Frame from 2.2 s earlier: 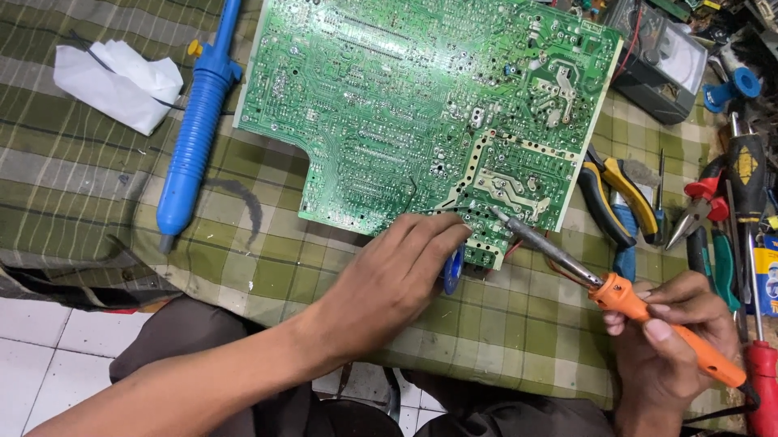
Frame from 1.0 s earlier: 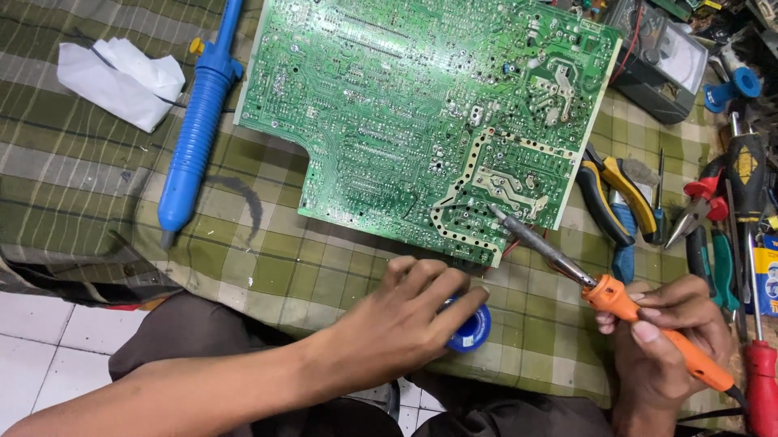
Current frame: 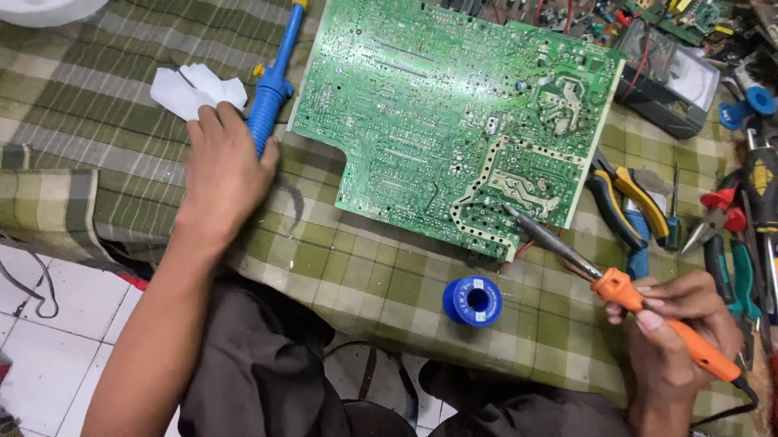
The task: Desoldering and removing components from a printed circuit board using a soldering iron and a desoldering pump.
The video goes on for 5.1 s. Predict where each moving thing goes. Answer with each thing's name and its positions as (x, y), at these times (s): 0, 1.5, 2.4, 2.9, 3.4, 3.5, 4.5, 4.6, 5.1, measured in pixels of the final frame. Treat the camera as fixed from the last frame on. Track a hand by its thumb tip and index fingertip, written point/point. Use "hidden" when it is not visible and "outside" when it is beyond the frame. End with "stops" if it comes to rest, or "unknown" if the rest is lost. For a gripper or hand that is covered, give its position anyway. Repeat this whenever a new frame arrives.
orange-handled soldering iron: (614, 286) (622, 369) (696, 261) (625, 282) (616, 275) (616, 276) (611, 277) stops
blue desoldering pump: (267, 102) (447, 429) (505, 118) (541, 53) (512, 54) (506, 57) (502, 67) (499, 67) (474, 65)
left hand: (271, 142)/(234, 123) (447, 403)/(440, 414) (531, 142)/(533, 120) (587, 78)/(573, 69) (556, 65)/(539, 60) (546, 68)/(534, 58) (545, 80)/(528, 34) (540, 82)/(528, 32) (517, 70)/(509, 40)
right hand: (646, 312)/(653, 312) (591, 381)/(576, 405) (739, 304)/(740, 294) (669, 306)/(664, 300) (656, 295)/(656, 295) (659, 294)/(657, 295) (644, 296)/(648, 299) (644, 295)/(650, 300) (643, 299)/(647, 308)

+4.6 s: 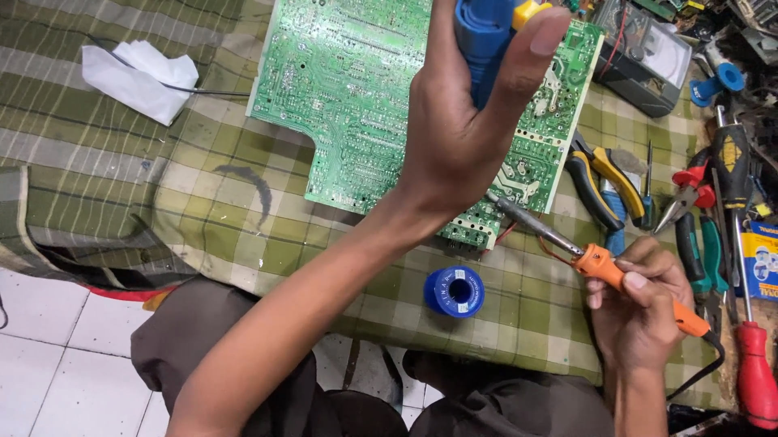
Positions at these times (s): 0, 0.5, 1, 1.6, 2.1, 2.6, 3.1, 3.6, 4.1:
orange-handled soldering iron: (594, 262) (594, 265) (595, 266) (602, 268) outside outside (686, 360) outside (606, 277)
blue desoldering pump: (484, 34) (455, 32) (462, 48) (439, 73) outside (454, 401) (480, 436) (526, 233) (431, 73)
left hand: (536, 51)/outside (508, 35)/(494, 1) (512, 65)/(496, 50) (456, 64)/(464, 72) (776, 200)/outside (450, 370)/(441, 384) (504, 402)/(476, 422) (597, 336)/(534, 267) (440, 75)/(464, 106)
right hand: (628, 278)/(634, 283) (627, 283)/(632, 291) (627, 283)/(634, 290) (638, 284)/(643, 295) outside outside outside outside (650, 304)/(633, 283)

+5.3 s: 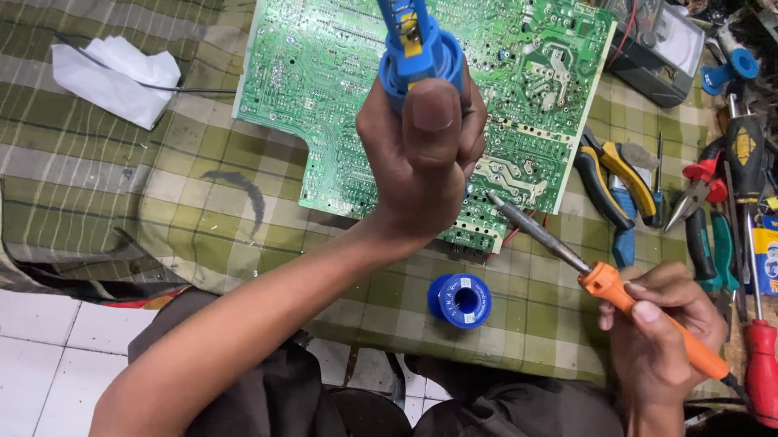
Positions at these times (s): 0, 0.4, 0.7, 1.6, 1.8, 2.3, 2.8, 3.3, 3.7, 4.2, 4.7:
orange-handled soldering iron: (602, 282) (595, 290) (600, 284) (602, 285) (601, 285) (598, 286) (660, 295) outside (754, 436) (653, 387) outside
blue desoldering pump: (421, 75) (426, 77) (428, 76) (451, 59) (449, 62) (459, 79) (564, 23) (471, 416) outside outside (485, 234)
left hand: (461, 95)/(463, 111) (457, 101)/(458, 120) (455, 100)/(456, 129) (489, 80)/(482, 99) (479, 77)/(487, 99) (480, 107)/(496, 111) unknown
right hand: (641, 305)/(642, 309) (632, 319)/(632, 313) (637, 310)/(637, 310) (640, 309)/(640, 312) (639, 310)/(639, 310) (637, 311)/(633, 311) (741, 333)/(709, 318) outside outside outside outside

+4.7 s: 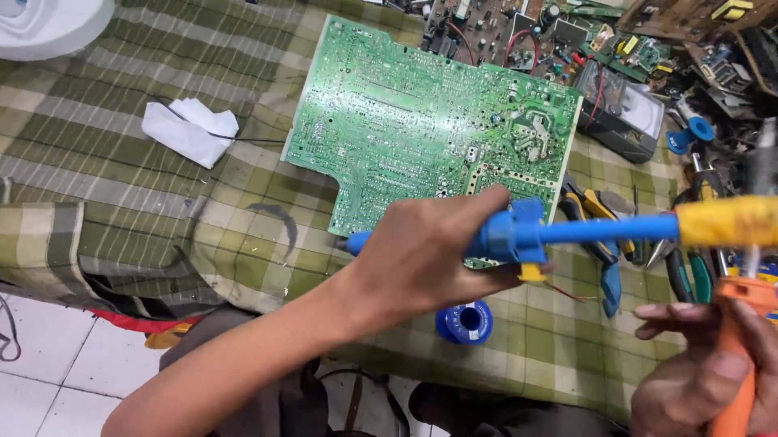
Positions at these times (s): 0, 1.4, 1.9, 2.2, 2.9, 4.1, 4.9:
orange-handled soldering iron: (745, 296) (580, 295) (579, 301) (577, 299) (582, 297) stops
blue desoldering pump: (489, 235) (392, 158) (384, 161) (315, 164) (317, 174) (313, 167) (241, 120)
left hand: (525, 277)/(507, 229) (384, 174)/(420, 160) (366, 180)/(410, 164) (272, 178)/(349, 164) (295, 182)/(353, 178) (278, 179)/(348, 171) (272, 114)/(220, 109)
right hand: (739, 371)/(757, 307) (613, 317)/(607, 311) (608, 321)/(608, 313) (608, 321)/(608, 313) (613, 316)/(613, 315) (615, 309)/(617, 316) (621, 309)/(621, 313)

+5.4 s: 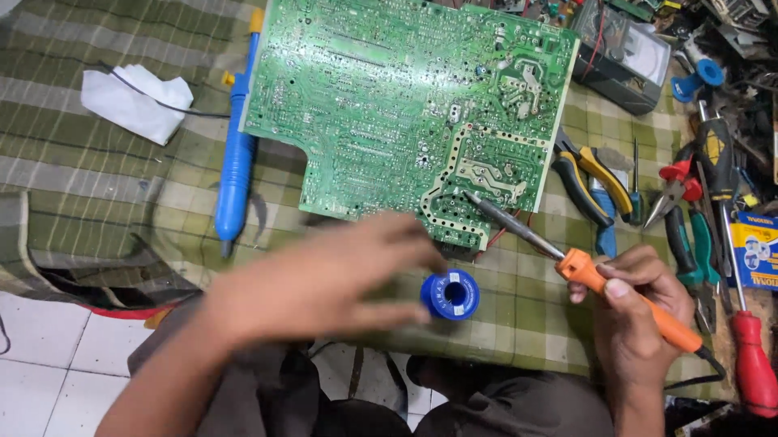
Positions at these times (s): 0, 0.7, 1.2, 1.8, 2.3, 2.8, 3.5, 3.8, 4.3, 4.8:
blue desoldering pump: (241, 109) (241, 109) (241, 109) (241, 109) (241, 109) (241, 109) (241, 109) (241, 109) (238, 113) (144, 52)
dark blue solder wire spool: (450, 294) (459, 294) (417, 225) (418, 203) (423, 206) (426, 206) (397, 258) (388, 283) stops
left hand: (420, 312)/(435, 262) (437, 318)/(449, 272) (428, 257)/(423, 205) (417, 227)/(417, 173) (420, 225)/(423, 173) (423, 228)/(423, 177) (388, 274)/(412, 235) (370, 293)/(403, 265) (259, 147)/(214, 127) (171, 93)/(148, 84)
right hand: (613, 283)/(613, 290) (609, 281)/(609, 285) (607, 283)/(607, 290) (610, 288)/(608, 292) (606, 290)/(608, 292) (604, 296)/(607, 295) (599, 297)/(605, 297) (599, 298)/(603, 294) (600, 294)/(602, 291) (607, 294)/(605, 294)

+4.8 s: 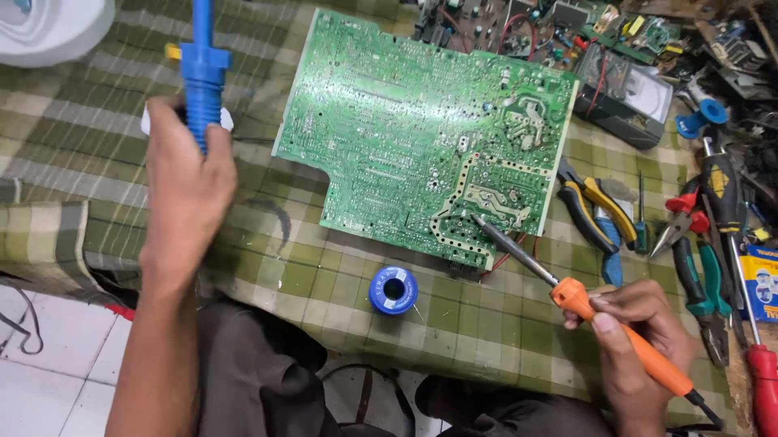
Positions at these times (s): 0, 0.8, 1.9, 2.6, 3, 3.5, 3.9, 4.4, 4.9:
orange-handled soldering iron: (570, 295) (575, 296) (570, 293) (570, 293) (731, 288) (755, 297) (722, 368) (630, 409) hidden
blue desoldering pump: (203, 92) (433, 7) (432, 71) (474, 79) (430, 36) (409, 390) outside outside (503, 236)
left hand: (222, 124)/(203, 117) outside (400, 50)/(457, 71) (446, 86)/(499, 106) (489, 64)/(465, 33) (399, 348)/(391, 368) (405, 400)/(385, 434) (463, 436)/outside (552, 348)/(522, 267)
right hand: (599, 313)/(598, 313) (604, 316)/(606, 319) (598, 311)/(602, 317) (597, 310)/(602, 316) outside/(747, 289) outside/(758, 368) outside outside outside

